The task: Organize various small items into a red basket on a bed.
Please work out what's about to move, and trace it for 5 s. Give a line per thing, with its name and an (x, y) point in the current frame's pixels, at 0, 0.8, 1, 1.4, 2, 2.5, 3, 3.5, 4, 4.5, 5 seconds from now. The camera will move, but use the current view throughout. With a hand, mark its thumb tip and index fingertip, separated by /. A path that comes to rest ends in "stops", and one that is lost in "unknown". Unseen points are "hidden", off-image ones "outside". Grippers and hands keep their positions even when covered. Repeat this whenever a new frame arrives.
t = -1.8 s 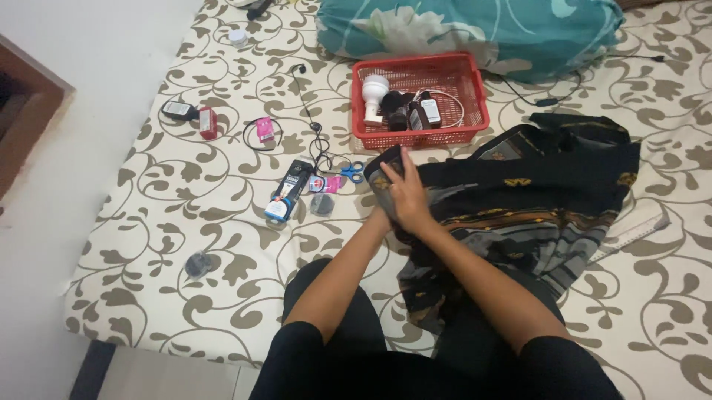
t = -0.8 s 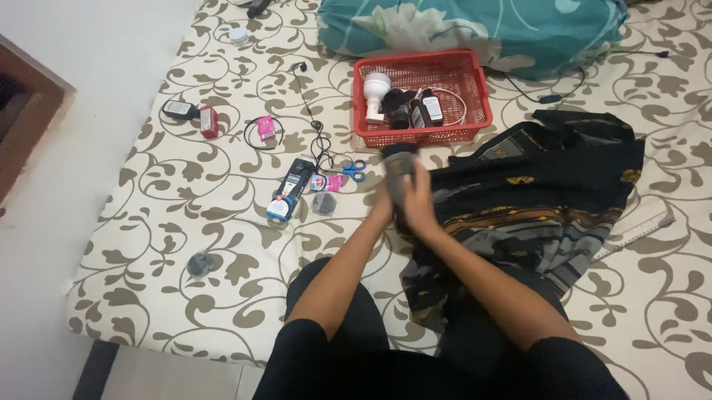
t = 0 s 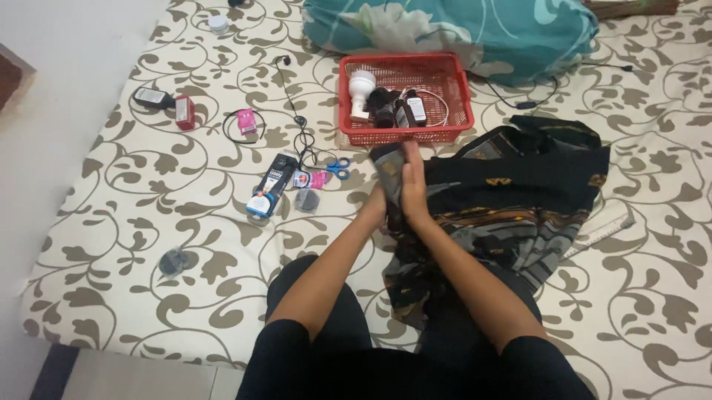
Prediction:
dark bottle with white label: hidden (384, 169) (391, 163) (386, 159) (380, 154) (375, 149) (379, 144) (383, 137) (380, 139) (377, 141) (374, 143)
left hand: (393, 174)/(406, 172) (391, 155)/(381, 146) (407, 171)/(383, 149) (380, 167)/(396, 164) (405, 185)/(408, 180) (388, 184)/(386, 162) (385, 170)/(386, 162) (392, 178)/(386, 162) (393, 174)/(394, 157) (388, 172)/(396, 168) (382, 182)/(382, 160)
right hand: (401, 168)/(396, 147) (384, 182)/(384, 167) (396, 171)/(388, 153) (388, 173)/(403, 147) (423, 164)/(419, 158) (372, 179)/(373, 155) (395, 174)/(408, 155) (389, 174)/(401, 149) (395, 169)/(404, 146) (398, 186)/(404, 163) (384, 178)/(394, 152)

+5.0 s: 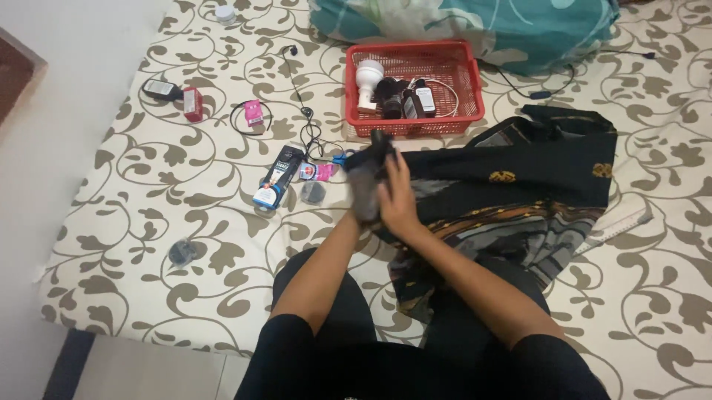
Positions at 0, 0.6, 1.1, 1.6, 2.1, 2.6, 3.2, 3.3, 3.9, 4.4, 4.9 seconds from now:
dark bottle with white label: (378, 142) (395, 154) (397, 155) (393, 158) (390, 162) (413, 108) (410, 113) (408, 110) (415, 116) stops
black and blue cardboard box: (278, 177) (278, 177) (278, 177) (278, 177) (278, 177) (278, 177) (278, 177) (278, 177) (301, 107) (405, 167) (397, 162)
left hand: (387, 181)/(386, 159) (402, 183)/(407, 167) (402, 185)/(399, 160) (393, 174)/(390, 159) (373, 151)/(382, 136) (364, 148)/(377, 138) (346, 148)/(340, 141) (322, 155)/(302, 144) (327, 131)/(290, 116) (411, 183)/(389, 153) (411, 176)/(402, 159)
right hand: (389, 177)/(398, 151) (405, 168)/(411, 143) (394, 170)/(407, 146) (403, 166)/(394, 163) (376, 187)/(397, 147) (403, 118)/(419, 89) (394, 127)/(407, 106) (393, 132)/(404, 108) (384, 173)/(385, 159) (385, 183)/(387, 168) (390, 187)/(387, 176)

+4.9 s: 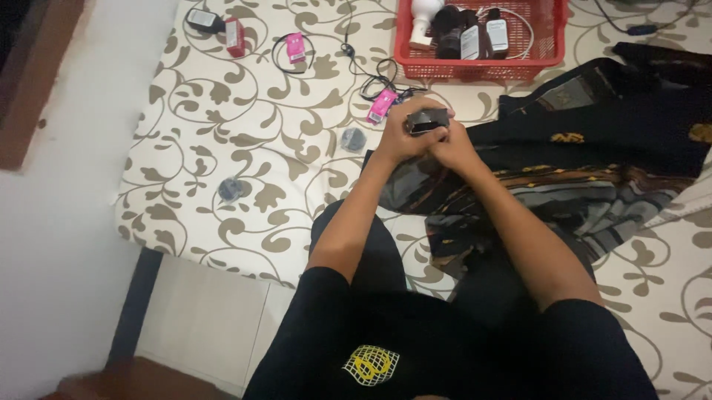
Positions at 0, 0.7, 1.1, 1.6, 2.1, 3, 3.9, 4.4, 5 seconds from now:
black patterned cloth: (562, 164) (562, 164) (562, 164) (562, 164) (562, 164) (562, 164) (562, 164) (568, 158) (572, 153)
black and blue cardboard box: (427, 121) (462, 117) (447, 131) (449, 132) (430, 114) (431, 141) (388, 129) stops
grey round disc in plastic wrap: (353, 139) (353, 139) (376, 136) (375, 97) (411, 116) (425, 107) (413, 100) (370, 83) hidden
dark round disc in plastic wrap: (231, 189) (231, 189) (231, 189) (231, 189) (231, 189) (352, 110) (392, 108) (352, 94) hidden
left hand: (448, 133)/(440, 110) (448, 131)/(439, 104) (384, 157)/(375, 122) (358, 90)/(385, 80) (401, 105)/(404, 109) (342, 94)/(349, 89) (375, 90)/(393, 89) (327, 95)/(344, 74) (409, 102)/(431, 98)
right hand: (428, 136)/(426, 123) (462, 108)/(457, 121) (447, 104)/(444, 110) (441, 101)/(440, 102) (408, 122)/(411, 110) (431, 107)/(433, 101) (428, 125)/(433, 94) (410, 159)/(411, 157) (420, 131)/(421, 117)

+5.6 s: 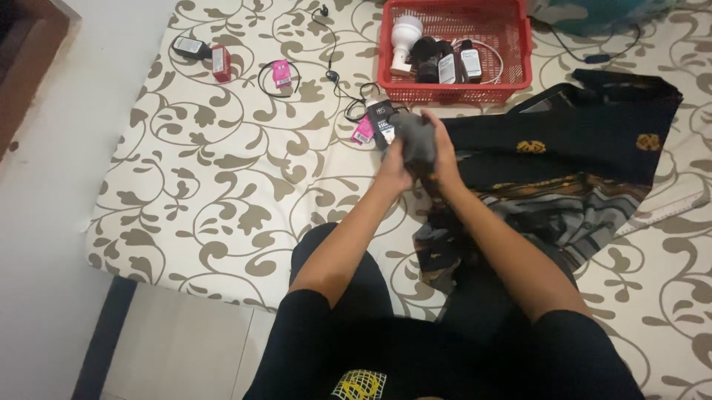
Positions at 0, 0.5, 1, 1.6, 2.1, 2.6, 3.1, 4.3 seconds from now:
black and blue cardboard box: (382, 123) (382, 123) (382, 123) (382, 123) (382, 123) (382, 123) (382, 123) (421, 131)
grey round disc in plastic wrap: hidden hidden hidden hidden (387, 139) (380, 136) (431, 128) (421, 118)
dark round disc in plastic wrap: hidden hidden hidden hidden (422, 123) (407, 132) hidden hidden
left hand: (402, 132)/(417, 128) (432, 147)/(430, 135) (411, 142)/(427, 140) (394, 131)/(406, 130) (376, 129)/(398, 119) (367, 123)/(389, 118) (382, 153)/(367, 142) (396, 135)/(390, 131)
right hand: (441, 127)/(427, 119) (453, 131)/(439, 122) (435, 132)/(423, 113) (405, 146)/(408, 118) (459, 111)/(442, 115) (431, 125)/(444, 99) (434, 131)/(444, 118) (427, 119)/(435, 108)

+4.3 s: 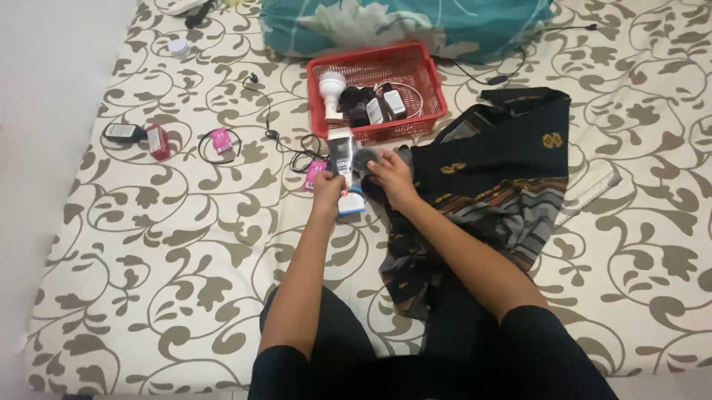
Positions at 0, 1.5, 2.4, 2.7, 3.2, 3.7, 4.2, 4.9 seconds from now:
black and blue cardboard box: (345, 172) (335, 199) (335, 203) (326, 203) (318, 206) (323, 208) (329, 209) (336, 213)
grey round disc in plastic wrap: (365, 161) (338, 165) hidden hidden hidden hidden hidden hidden
dark round disc in plastic wrap: hidden hidden hidden (318, 161) (368, 155) (362, 152) (357, 156) (345, 170)
left hand: (346, 179)/(340, 177) (328, 162)/(346, 160) (335, 214)/(335, 189) (333, 157)/(319, 152) (346, 161)/(342, 155) (354, 167)/(347, 153) (355, 173)/(349, 152) (334, 163)/(343, 161)
right hand: (371, 161)/(376, 151) (347, 172)/(342, 154) (358, 168)/(366, 164) (353, 174)/(358, 160) (371, 154)/(367, 147) (366, 149)/(362, 142) (361, 162)/(364, 148) (349, 180)/(355, 165)

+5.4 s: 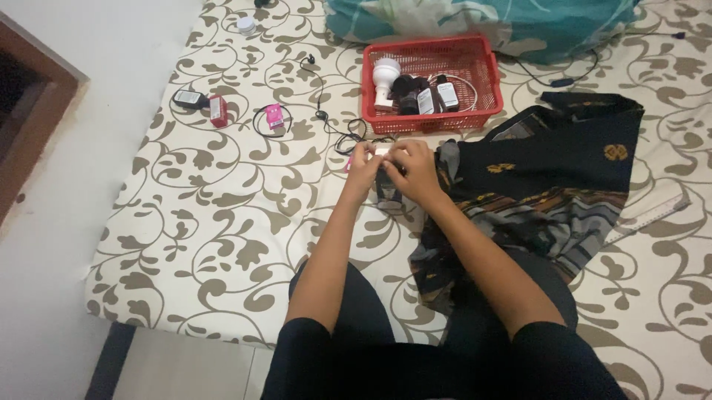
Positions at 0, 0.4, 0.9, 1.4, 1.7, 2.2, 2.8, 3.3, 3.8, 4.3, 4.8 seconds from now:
black patterned cloth: (523, 198) (523, 198) (523, 198) (523, 198) (523, 198) (523, 198) (523, 198) (519, 190) (504, 193) (502, 195) (497, 191)
black and blue cardboard box: (389, 181) (387, 182) (387, 173) (392, 177) (391, 178) (392, 177) (391, 174) (372, 158) (391, 185) (392, 182) hidden
left hand: (380, 154)/(375, 147) (380, 157)/(382, 157) (366, 141)/(389, 138) (384, 153)/(390, 138) (382, 147)/(391, 143) (387, 148)/(389, 144) (401, 168)/(392, 173) (353, 142)/(375, 147) (388, 149)/(406, 158) (387, 145)/(395, 143) (360, 153)/(381, 144)
right hand: (384, 165)/(388, 157) (386, 166)/(388, 158) (415, 146)/(410, 135) (405, 153)/(396, 144) (398, 153)/(394, 144) (401, 149)/(401, 144) (406, 149)/(407, 140) (425, 143)/(427, 135) (398, 156)/(414, 125) (403, 158)/(403, 143) (382, 175)/(378, 151)

